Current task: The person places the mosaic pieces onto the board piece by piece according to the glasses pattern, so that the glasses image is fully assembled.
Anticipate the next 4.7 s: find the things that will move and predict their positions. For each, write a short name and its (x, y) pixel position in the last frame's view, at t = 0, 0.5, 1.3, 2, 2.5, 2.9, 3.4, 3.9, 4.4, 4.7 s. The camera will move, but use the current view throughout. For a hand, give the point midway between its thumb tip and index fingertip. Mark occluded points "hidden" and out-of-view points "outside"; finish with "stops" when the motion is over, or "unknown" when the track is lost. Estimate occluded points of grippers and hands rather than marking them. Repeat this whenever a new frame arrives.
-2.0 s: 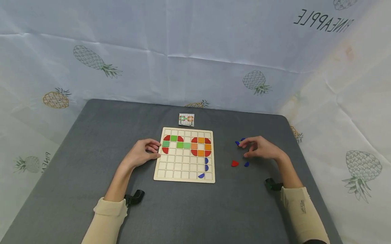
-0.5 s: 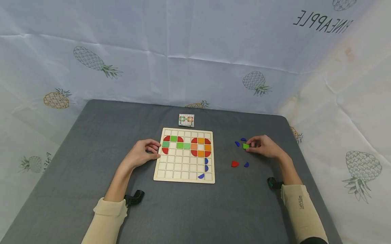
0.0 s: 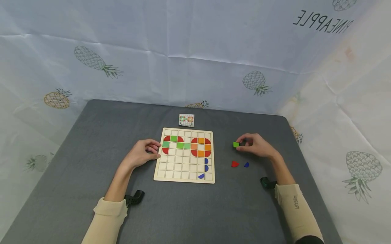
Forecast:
green square tile: (236, 144) (213, 145) (178, 148) (172, 151) stops
right hand: (239, 148) (213, 147) (178, 151) (171, 154) (177, 152) (192, 152) (218, 159) (235, 165) stops

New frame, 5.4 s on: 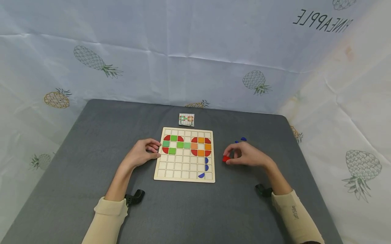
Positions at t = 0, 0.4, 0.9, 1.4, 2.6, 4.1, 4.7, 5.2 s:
red quarter-circle tile: (226, 159) (212, 152) (193, 147) (183, 149) (179, 151) stops
right hand: (226, 161) (212, 155) (193, 149) (182, 152) (180, 151) (237, 144) stops

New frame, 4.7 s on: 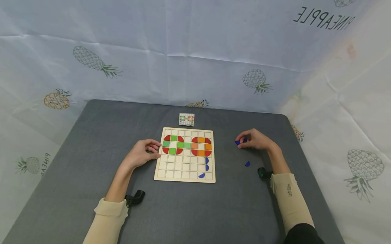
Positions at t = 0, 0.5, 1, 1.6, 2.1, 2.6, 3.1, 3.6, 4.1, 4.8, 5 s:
blue semicircle tile: (238, 142) (237, 143) (229, 141) (193, 167) (193, 167) (193, 168) (189, 162) (176, 154) (166, 159) stops
right hand: (239, 145) (238, 146) (230, 144) (213, 147) (195, 166) (194, 170) (190, 166) (172, 157) (164, 159) stops

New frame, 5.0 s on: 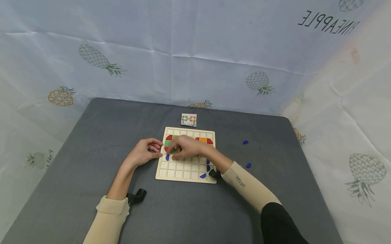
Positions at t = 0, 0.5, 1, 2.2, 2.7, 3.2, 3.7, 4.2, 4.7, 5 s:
blue semicircle tile: (246, 142) (246, 142) hidden (246, 142) (237, 140) (215, 142) (184, 152) (168, 163) stops
right hand: (168, 158) (185, 150) (215, 143) (247, 144) (239, 142) (214, 145) (183, 155) (166, 164) stops

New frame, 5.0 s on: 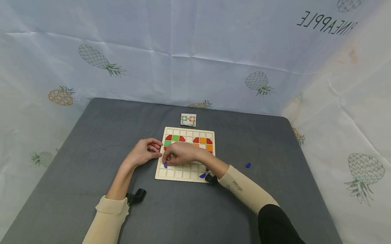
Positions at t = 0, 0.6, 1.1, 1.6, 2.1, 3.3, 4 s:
blue semicircle tile: (248, 165) (248, 165) (248, 165) (248, 165) (248, 165) (232, 156) (193, 157)
right hand: (164, 165) (176, 163) (201, 159) (228, 164) (247, 167) (232, 160) (195, 161)

